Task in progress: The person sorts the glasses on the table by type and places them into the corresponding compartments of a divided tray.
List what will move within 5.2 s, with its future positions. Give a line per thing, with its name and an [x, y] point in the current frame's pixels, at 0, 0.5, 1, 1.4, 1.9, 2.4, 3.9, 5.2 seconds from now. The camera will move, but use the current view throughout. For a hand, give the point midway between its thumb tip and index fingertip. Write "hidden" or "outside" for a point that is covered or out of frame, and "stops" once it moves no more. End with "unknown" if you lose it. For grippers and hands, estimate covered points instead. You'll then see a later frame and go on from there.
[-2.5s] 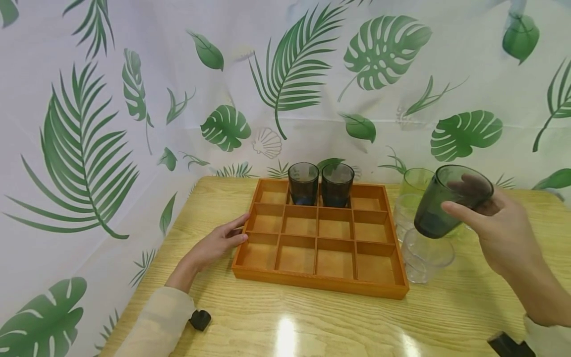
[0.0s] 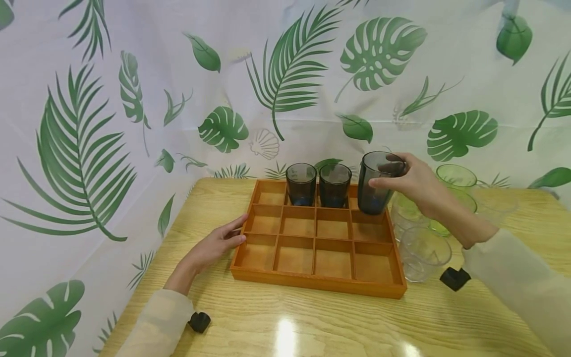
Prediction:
right hand: [379, 168] [379, 165] [374, 175] [375, 177] [386, 168] [413, 172] [469, 202] [454, 204]

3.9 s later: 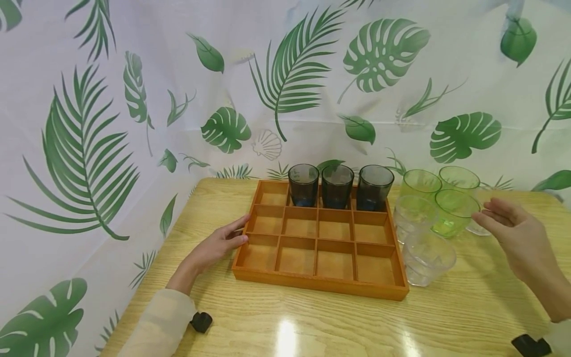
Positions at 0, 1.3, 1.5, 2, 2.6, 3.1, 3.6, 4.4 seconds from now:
green translucent glass: [453, 213] [452, 212] [451, 211] [452, 213] [467, 211] [485, 207] [482, 208] [466, 201]
right hand: [472, 204] [457, 206] [455, 205] [453, 204] [471, 202] [488, 198] [489, 198] [470, 190]

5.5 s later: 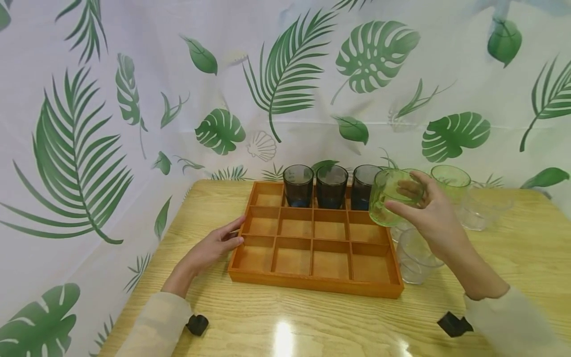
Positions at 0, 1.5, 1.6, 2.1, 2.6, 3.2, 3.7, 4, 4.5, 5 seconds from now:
green translucent glass: [393, 197] [309, 208] [306, 208] [298, 209] [297, 214] stops
right hand: [398, 184] [318, 194] [314, 194] [307, 197] [307, 203] [308, 211] [323, 203] [341, 198] [377, 194] [415, 195]

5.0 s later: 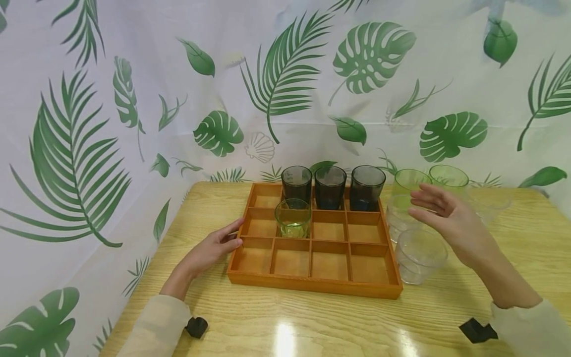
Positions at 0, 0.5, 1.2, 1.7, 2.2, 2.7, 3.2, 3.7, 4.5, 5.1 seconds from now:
right hand: [413, 195] [443, 201] [453, 204] [446, 198] [443, 193] [447, 190] [444, 185] [446, 180] [442, 179] [448, 179]

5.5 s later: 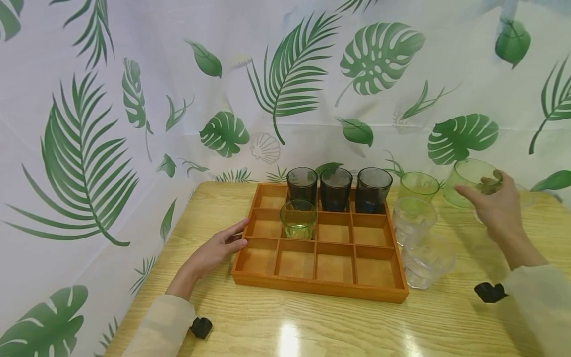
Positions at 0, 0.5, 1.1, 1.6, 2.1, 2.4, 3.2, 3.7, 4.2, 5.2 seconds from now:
green translucent glass: [468, 184] [475, 185] [487, 199] [496, 206] [484, 205] [468, 202] [420, 201] [389, 204] [356, 209] [341, 217]
right hand: [468, 177] [473, 177] [487, 191] [496, 199] [485, 197] [470, 194] [423, 192] [392, 193] [361, 197] [348, 207]

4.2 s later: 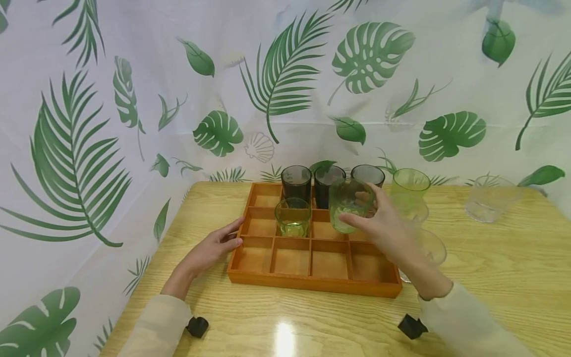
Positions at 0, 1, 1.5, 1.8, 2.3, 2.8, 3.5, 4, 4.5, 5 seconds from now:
green translucent glass: [350, 206] [335, 214] [332, 217] stops
right hand: [354, 195] [342, 205] [340, 212] [341, 213] [348, 208] [376, 201] [427, 199] [453, 200] [455, 201] [444, 194]

